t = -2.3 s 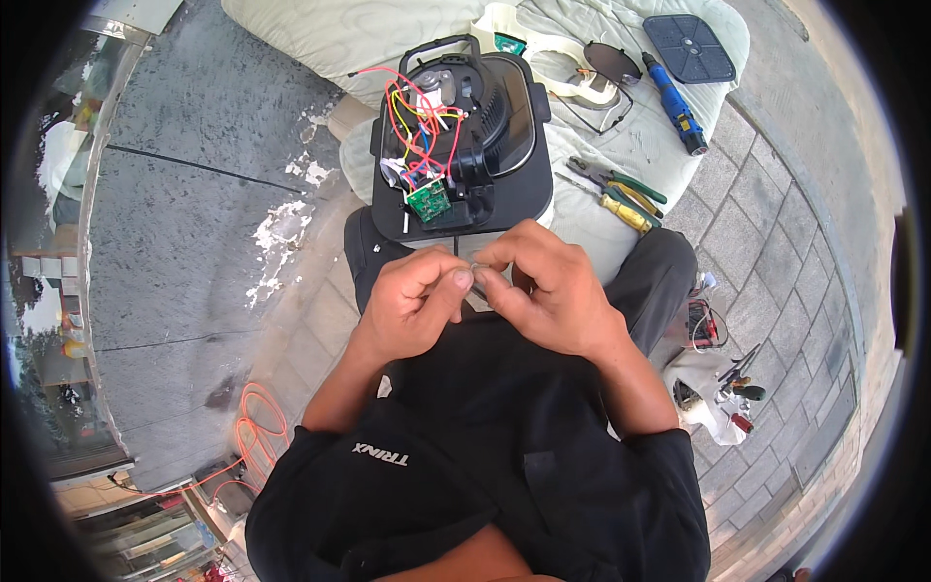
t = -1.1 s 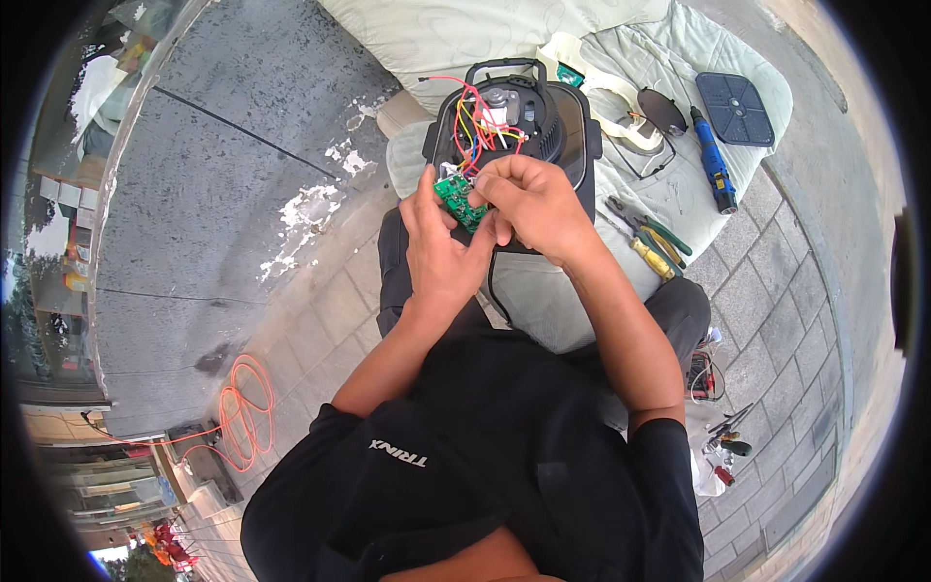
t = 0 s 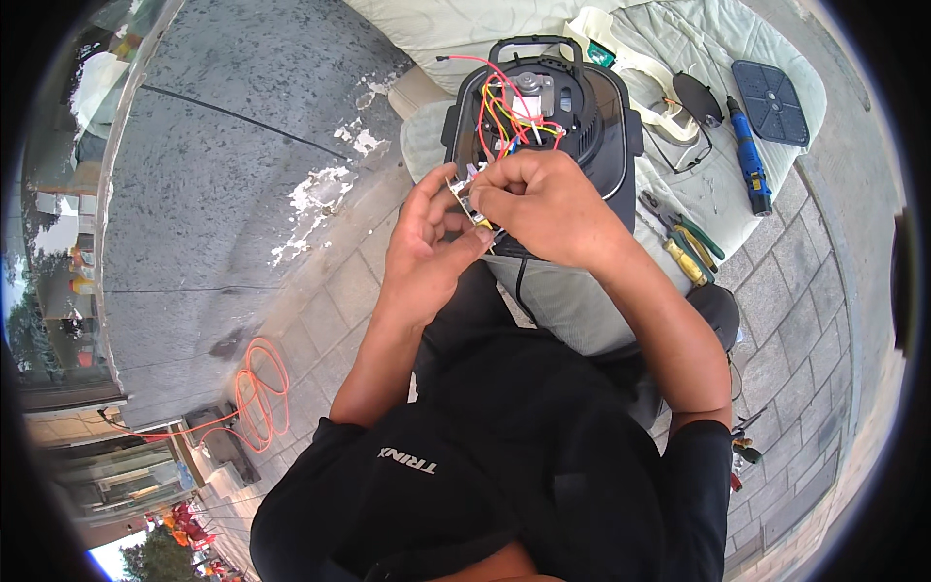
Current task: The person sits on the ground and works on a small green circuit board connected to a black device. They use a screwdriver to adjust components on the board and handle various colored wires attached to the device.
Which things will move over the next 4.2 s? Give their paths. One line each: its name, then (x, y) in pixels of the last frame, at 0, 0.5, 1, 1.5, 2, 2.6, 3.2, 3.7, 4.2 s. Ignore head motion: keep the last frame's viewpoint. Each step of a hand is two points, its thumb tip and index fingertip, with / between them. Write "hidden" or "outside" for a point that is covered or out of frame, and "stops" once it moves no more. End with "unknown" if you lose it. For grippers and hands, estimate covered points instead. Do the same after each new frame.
small green circuit board: (471, 207) (472, 207) (473, 210) (482, 217) (485, 214) (476, 209) (455, 208) stops
left hand: (487, 237)/(454, 171) (492, 241)/(458, 171) (485, 227)/(455, 173) (481, 220)/(459, 181) (480, 219)/(460, 178) (481, 225)/(458, 175) (460, 232)/(447, 175) (450, 235)/(438, 175) (452, 237)/(436, 177)
right hand: (484, 194)/(484, 204) (493, 206)/(492, 205) (497, 206)/(493, 202) (510, 184)/(503, 190) (524, 174)/(514, 182) (495, 205)/(494, 202) (494, 220)/(492, 210) (488, 226)/(489, 213) (488, 229)/(494, 224)

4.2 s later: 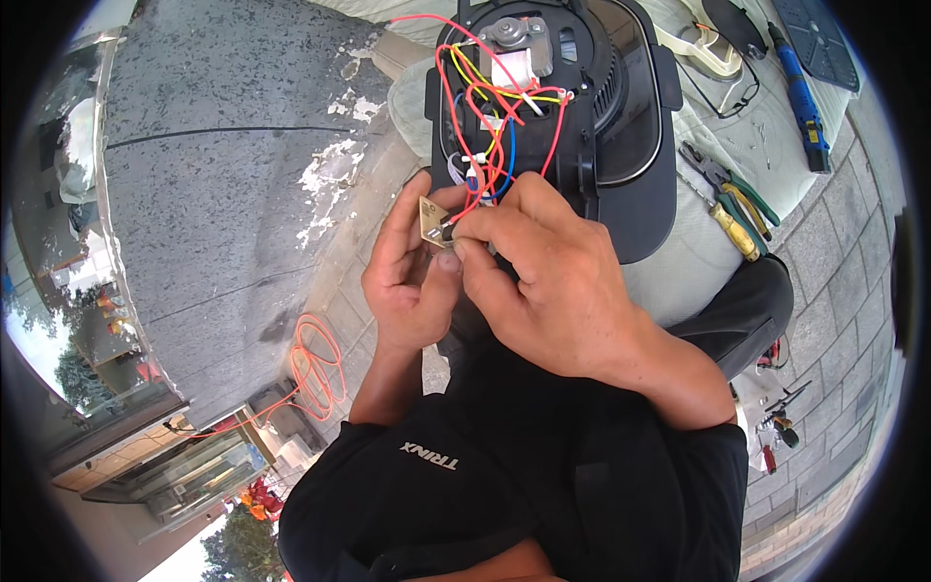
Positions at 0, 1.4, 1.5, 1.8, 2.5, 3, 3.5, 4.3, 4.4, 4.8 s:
small green circuit board: (435, 226) (435, 236) (433, 235) (425, 237) (423, 229) (438, 222) (442, 220) (458, 209) (459, 208) (468, 218)
left hand: (446, 249)/(415, 177) (438, 246)/(415, 175) (435, 247)/(414, 175) (428, 252)/(409, 179) (437, 253)/(406, 178) (449, 246)/(422, 171) (452, 245)/(425, 170) (474, 239)/(433, 163) (474, 237)/(437, 163) (474, 236)/(440, 175)
right hand: (479, 252)/(487, 244) (490, 258)/(493, 236) (491, 259)/(495, 237) (494, 268)/(497, 244) (478, 255)/(477, 236) (471, 252)/(474, 228) (469, 250)/(470, 227) (485, 248)/(485, 223) (487, 241)/(485, 220) (495, 231)/(498, 215)

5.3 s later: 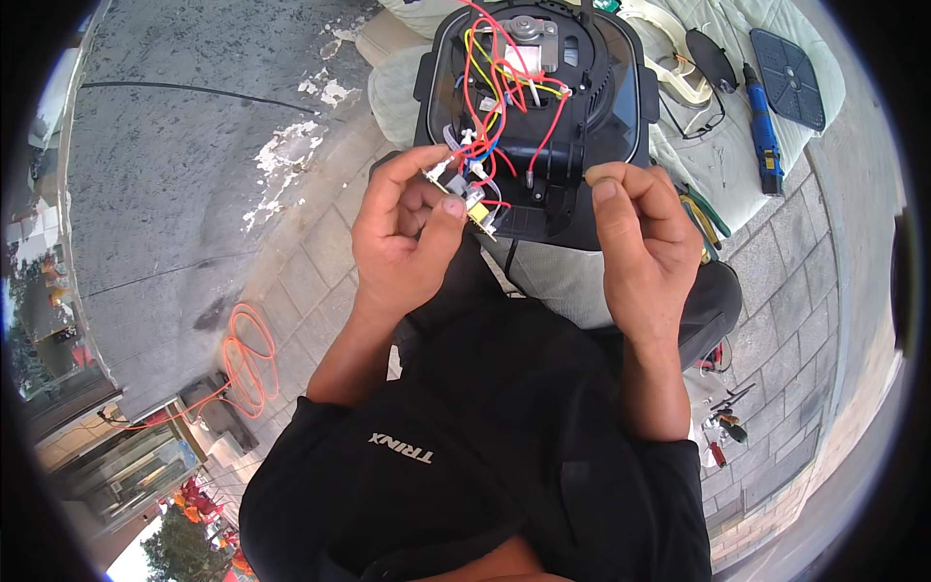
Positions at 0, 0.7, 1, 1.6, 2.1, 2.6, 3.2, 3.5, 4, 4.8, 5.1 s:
small green circuit board: (463, 198) (446, 207) (446, 206) (425, 212) (408, 150) (419, 145) (428, 149) (434, 164) (464, 197) (456, 203) (456, 203)
small wooden-handled screwdriver: hidden hidden hidden hidden (726, 415) (726, 415) (762, 458) (788, 388) (648, 235) (578, 199) (584, 206)
left hand: (457, 201)/(440, 147) (431, 206)/(430, 148) (433, 204)/(436, 148) (410, 198)/(409, 150) (387, 140)/(395, 103) (409, 129)/(406, 95) (412, 139)/(404, 108) (407, 155)/(418, 118) (449, 190)/(459, 141) (449, 203)/(460, 146) (448, 202)/(462, 148)
right hand: (601, 189)/(596, 177) (655, 242)/(661, 229) (697, 245)/(707, 230) (710, 245)/(718, 233) (688, 373)/(685, 374) (712, 430)/(717, 431) (769, 442)/(768, 437) (791, 392)/(791, 378) (663, 249)/(674, 227) (585, 222)/(591, 199) (590, 228)/(597, 204)

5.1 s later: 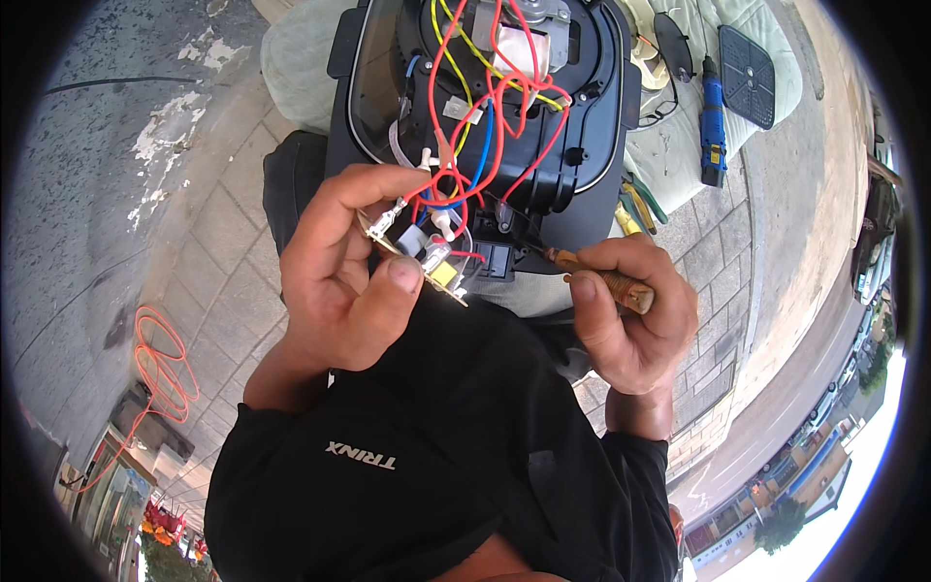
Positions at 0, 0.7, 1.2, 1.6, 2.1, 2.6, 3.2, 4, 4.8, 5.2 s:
small green circuit board: (415, 259) (408, 262) (408, 260) (406, 260) (404, 260) (402, 263) (396, 264) (379, 257) (398, 255) (401, 252)
small wooden-handled screwdriver: (582, 269) (585, 256) (583, 251) (579, 252) (575, 259) (570, 267) (541, 269) (557, 258) (555, 257) (569, 261)
left hand: (405, 260)/(416, 172) (398, 264)/(401, 177) (400, 266)/(401, 176) (399, 264)/(396, 174) (396, 264)/(391, 177) (392, 266)/(382, 168) (388, 267)/(378, 171) (359, 260)/(351, 159) (401, 253)/(362, 154) (374, 260)/(360, 151)
right hand: (577, 282)/(588, 254) (593, 263)/(599, 243) (600, 259)/(597, 239) (601, 256)/(593, 237) unknown

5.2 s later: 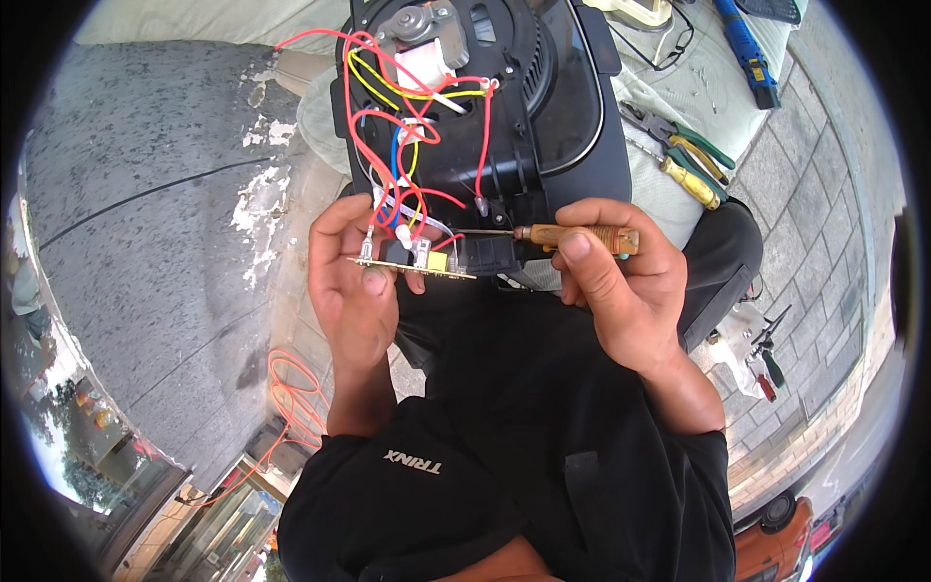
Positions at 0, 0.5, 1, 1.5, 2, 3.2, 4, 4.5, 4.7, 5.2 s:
small green circuit board: (412, 263) (421, 259) (422, 251) (440, 273) (440, 273) (440, 273) (440, 276) (435, 252) (438, 252) (430, 270)
small wooden-handled screwdriver: (553, 236) (556, 233) (566, 221) (621, 264) (583, 380) (538, 366) (594, 318) (600, 327) stops
left hand: (374, 273)/(363, 192) (373, 259)/(356, 194) (373, 258)/(361, 202) (416, 330)/(360, 288) (450, 396)/(460, 364) (501, 349)/(494, 311) (481, 263)/(403, 260) (476, 227)/(404, 212) (483, 229)/(406, 204) (480, 242)/(404, 212)
right hand: (571, 244)/(563, 218) (588, 239)/(572, 213) (606, 225)/(580, 205) (679, 272)/(647, 242) (619, 390)/(607, 365) (562, 374)/(525, 351) (567, 290)/(531, 254) (580, 295)/(547, 257) (572, 301)/(539, 262) (572, 295)/(541, 259)

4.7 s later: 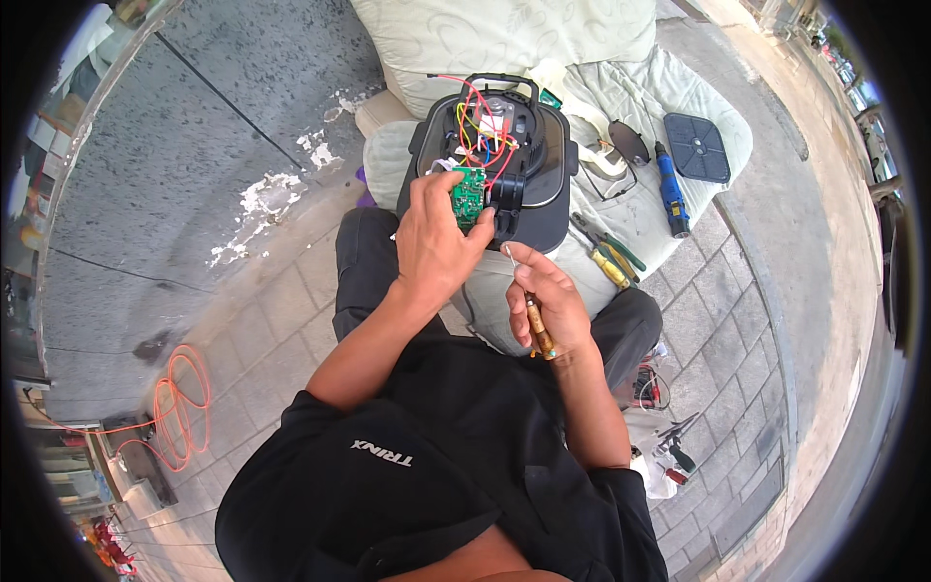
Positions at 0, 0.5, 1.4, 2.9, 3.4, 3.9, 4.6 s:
small wooden-handled screwdriver: (531, 308) (535, 312) (538, 300) (548, 285) (541, 283) (593, 317) (653, 233)
left hand: (482, 218)/(457, 176) (481, 217)/(461, 171) (478, 222)/(464, 173) (476, 222)/(460, 170) (471, 230)/(458, 176) (478, 220)/(469, 173) (595, 175)/(586, 179)
right hand: (523, 269)/(506, 251) (524, 268)/(506, 253) (525, 250)/(507, 235) (528, 232)/(511, 218) (521, 230)/(505, 216) (598, 263)/(586, 246) (654, 238)/(650, 227)

